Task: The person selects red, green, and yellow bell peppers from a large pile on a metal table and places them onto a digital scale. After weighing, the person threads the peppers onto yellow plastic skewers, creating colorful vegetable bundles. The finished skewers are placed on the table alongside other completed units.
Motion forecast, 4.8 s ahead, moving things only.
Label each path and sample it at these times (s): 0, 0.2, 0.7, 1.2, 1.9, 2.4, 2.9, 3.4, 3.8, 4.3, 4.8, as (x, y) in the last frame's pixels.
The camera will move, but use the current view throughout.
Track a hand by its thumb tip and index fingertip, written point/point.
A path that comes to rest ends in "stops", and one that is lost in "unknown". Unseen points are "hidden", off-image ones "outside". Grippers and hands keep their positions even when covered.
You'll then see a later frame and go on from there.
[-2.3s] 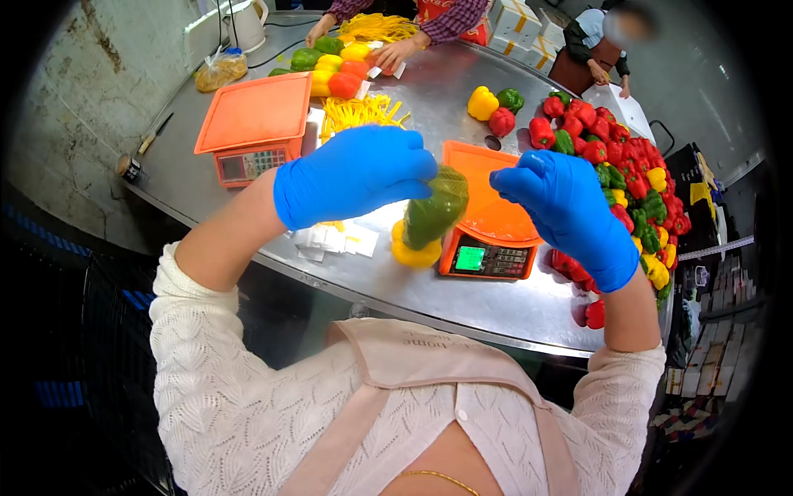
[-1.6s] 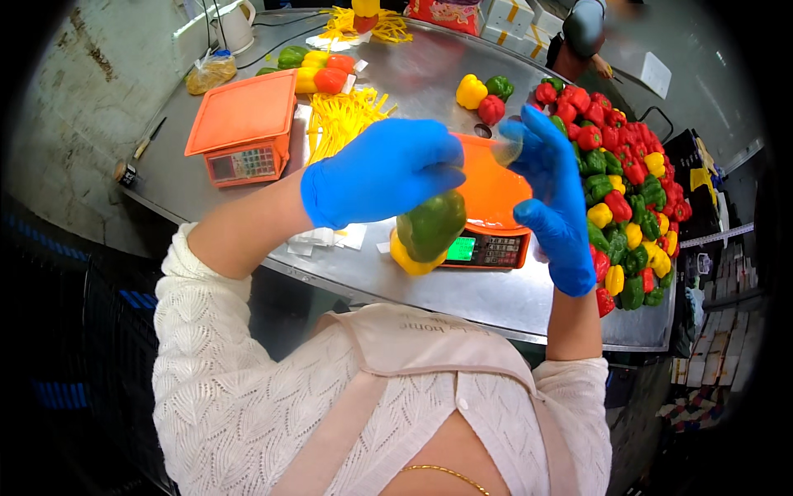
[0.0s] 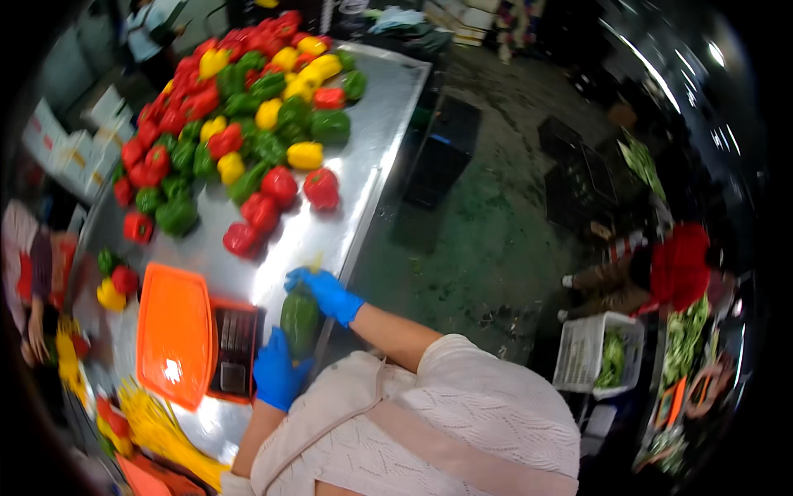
net bag of three bell peppers: (299, 332) (300, 324) (295, 332) (288, 337) (286, 336) (286, 337) (297, 347) (303, 333) (299, 326) (296, 372) (303, 334)
left hand: (317, 355)/(281, 315) (311, 354)/(278, 309) (300, 362)/(267, 321) unknown
right hand: (310, 264)/(299, 267) (310, 253)/(299, 258) (311, 251)/(301, 262) (303, 253)/(297, 264) (301, 250)/(295, 262) (299, 250)/(294, 263) (315, 256)/(307, 258) (327, 239)/(316, 246) (324, 242)/(313, 248) (272, 277)/(266, 285) (326, 224)/(317, 231)

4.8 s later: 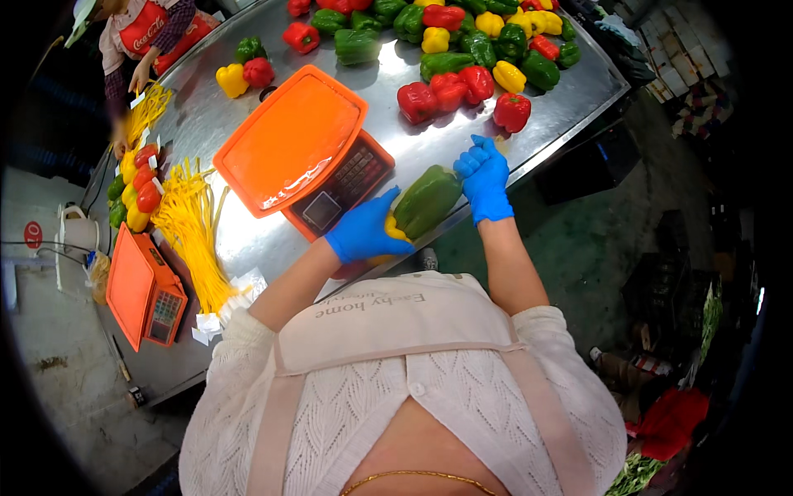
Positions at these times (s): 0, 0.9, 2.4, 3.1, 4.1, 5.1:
net bag of three bell peppers: (408, 217) (373, 250) (348, 250) (343, 250) (387, 243) (395, 258)
left hand: (410, 247)/(398, 190) (395, 242)/(390, 207) (419, 198)/(399, 124) (369, 185)/(370, 158) (409, 173)/(413, 158) (438, 197)/(429, 187)
right hand: (485, 137)/(474, 138) (456, 148)/(441, 152) (415, 99)/(391, 117) (373, 114)/(354, 135) (403, 169)/(407, 153) (436, 189)/(446, 171)

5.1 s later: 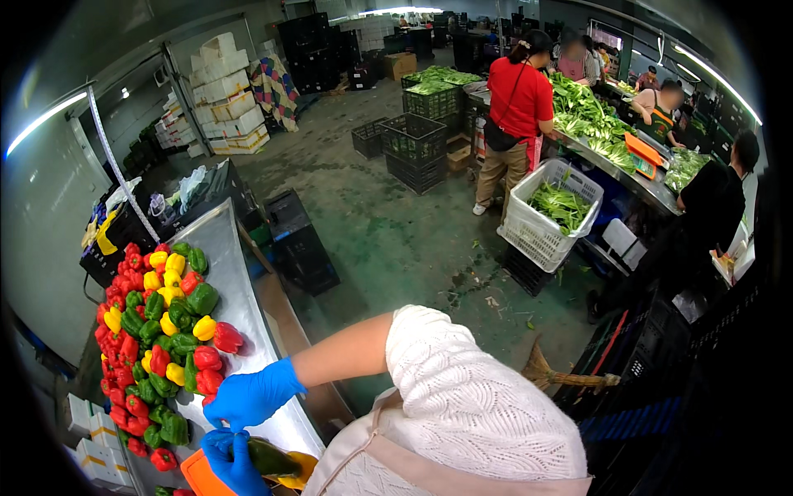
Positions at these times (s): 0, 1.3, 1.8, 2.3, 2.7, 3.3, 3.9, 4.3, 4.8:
net bag of three bell peppers: (285, 465) (285, 466) (280, 469) (278, 469) (276, 469) stops
left hand: (238, 435)/(232, 438) (229, 440)/(231, 435) (229, 446)/(232, 441) (243, 450)/(239, 446) (230, 453)/(229, 446) (237, 453)/(233, 449) (230, 449)/(231, 449) (237, 452)/(229, 451) (247, 459)/(243, 452)
right hand: (239, 432)/(229, 423) (233, 432)/(216, 424) (228, 434)/(217, 432) (219, 435)/(219, 443) (232, 450)/(224, 448) (216, 439)/(211, 445) (226, 440)/(219, 439) (214, 446)/(215, 444) (223, 445)/(222, 450)

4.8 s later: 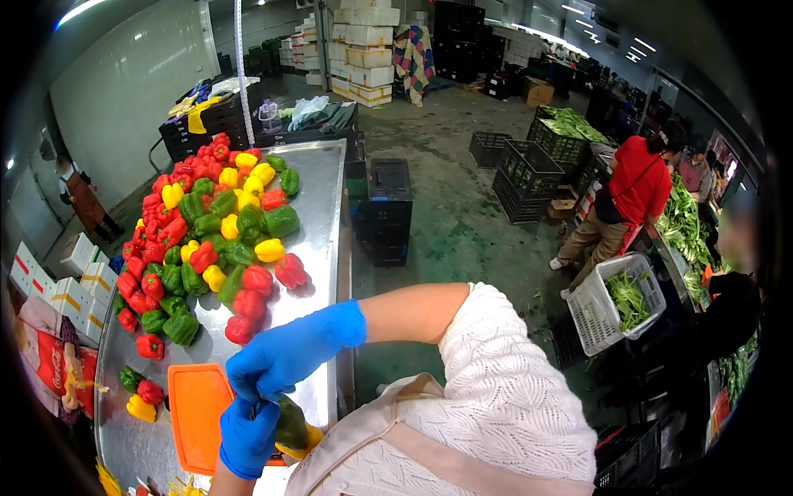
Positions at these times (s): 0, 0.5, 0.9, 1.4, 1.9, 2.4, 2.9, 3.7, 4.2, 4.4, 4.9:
net bag of three bell peppers: (295, 433) (301, 429) (297, 421) (300, 421) (274, 424) (269, 427) stops
left hand: (267, 408)/(266, 398) (262, 401)/(257, 400) (259, 402)/(261, 405) (236, 374)/(242, 394) (252, 388)/(254, 384) (246, 397)/(246, 388) (245, 391)/(239, 378) (234, 383)/(238, 377) (235, 383)/(241, 383) (230, 386)/(238, 385) (221, 394)/(231, 387)
right hand: (265, 395)/(259, 399) (251, 378)/(244, 378) (268, 385)/(260, 381) (246, 390)/(243, 383) (264, 384)/(246, 371) (258, 386)/(240, 383) (254, 379)/(237, 370) (246, 374)/(228, 372) (251, 380)/(238, 375) (256, 371)/(241, 369) (246, 386)/(234, 383)

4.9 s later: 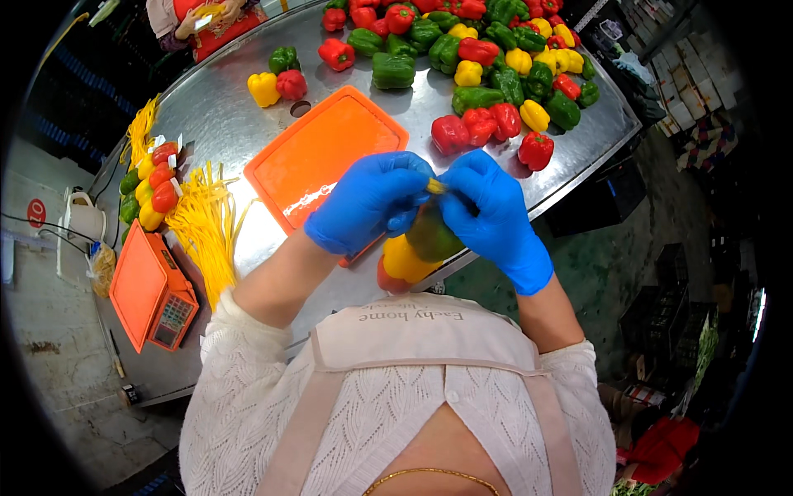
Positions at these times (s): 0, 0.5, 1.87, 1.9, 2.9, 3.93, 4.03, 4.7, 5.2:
net bag of three bell peppers: (416, 253) (423, 231) (130, 192) (134, 193) (130, 201) stops
left hand: (419, 175)/(434, 180) (435, 267)/(414, 185) (120, 180)/(128, 190) (123, 182)/(131, 195) (203, 250)/(173, 248) (174, 250)/(157, 254) (173, 255)/(159, 258) (284, 189)/(277, 160) (515, 176)/(508, 122)
right hand: (446, 196)/(441, 182) (455, 176)/(459, 170) (387, 264)/(387, 266) (387, 264)/(388, 266) (385, 279)/(384, 280) (380, 288)/(386, 287) (378, 285)/(382, 282) (483, 195)/(487, 178) (532, 146)/(527, 135)

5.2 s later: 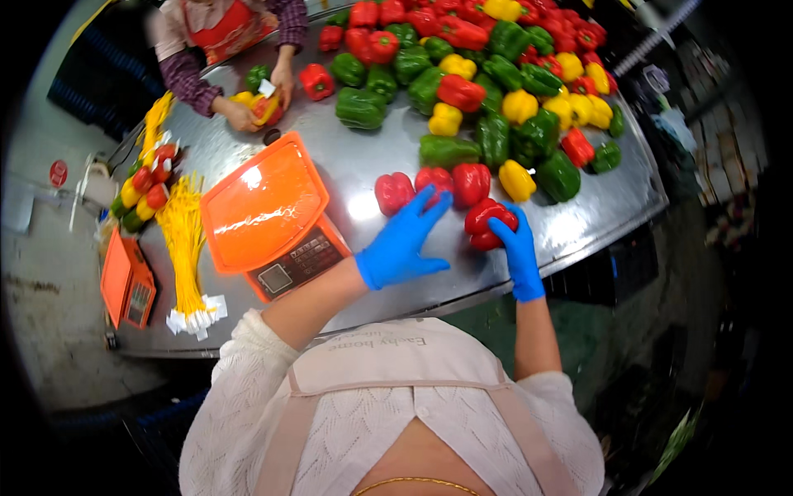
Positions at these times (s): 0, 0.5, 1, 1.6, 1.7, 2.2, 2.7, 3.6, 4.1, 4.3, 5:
red bell pepper: (488, 224) (263, 184) (255, 196) (255, 196) (255, 196) (255, 196) (255, 196) (255, 196) (255, 196) (255, 196) (284, 172)
green bell pepper: (361, 108) (361, 108) (365, 109) (285, 174) (299, 190) (299, 167) stops
yellow bell pepper: (515, 181) (515, 181) (515, 181) (515, 181) (515, 181) (515, 181) (503, 179) (297, 212) (297, 212) (297, 212) (300, 205)
left hand: (445, 261)/(450, 198) (288, 199)/(237, 161) (230, 229)/(200, 215) (227, 233)/(246, 218) (236, 226)/(256, 213) (243, 250)/(245, 238) (252, 255)/(251, 243) (277, 248)/(257, 238) (279, 246)/(261, 235) (280, 247)/(263, 236) (304, 220)/(250, 172)
right hand: (494, 221)/(500, 203) (383, 202)/(386, 173) (375, 129)/(371, 84) (302, 174)/(273, 154) (305, 189)/(279, 174) (419, 175)/(420, 145) (503, 188)/(515, 170) (331, 235)/(324, 188) (399, 212)/(402, 180) (391, 207)/(395, 171) (321, 195)/(323, 121)

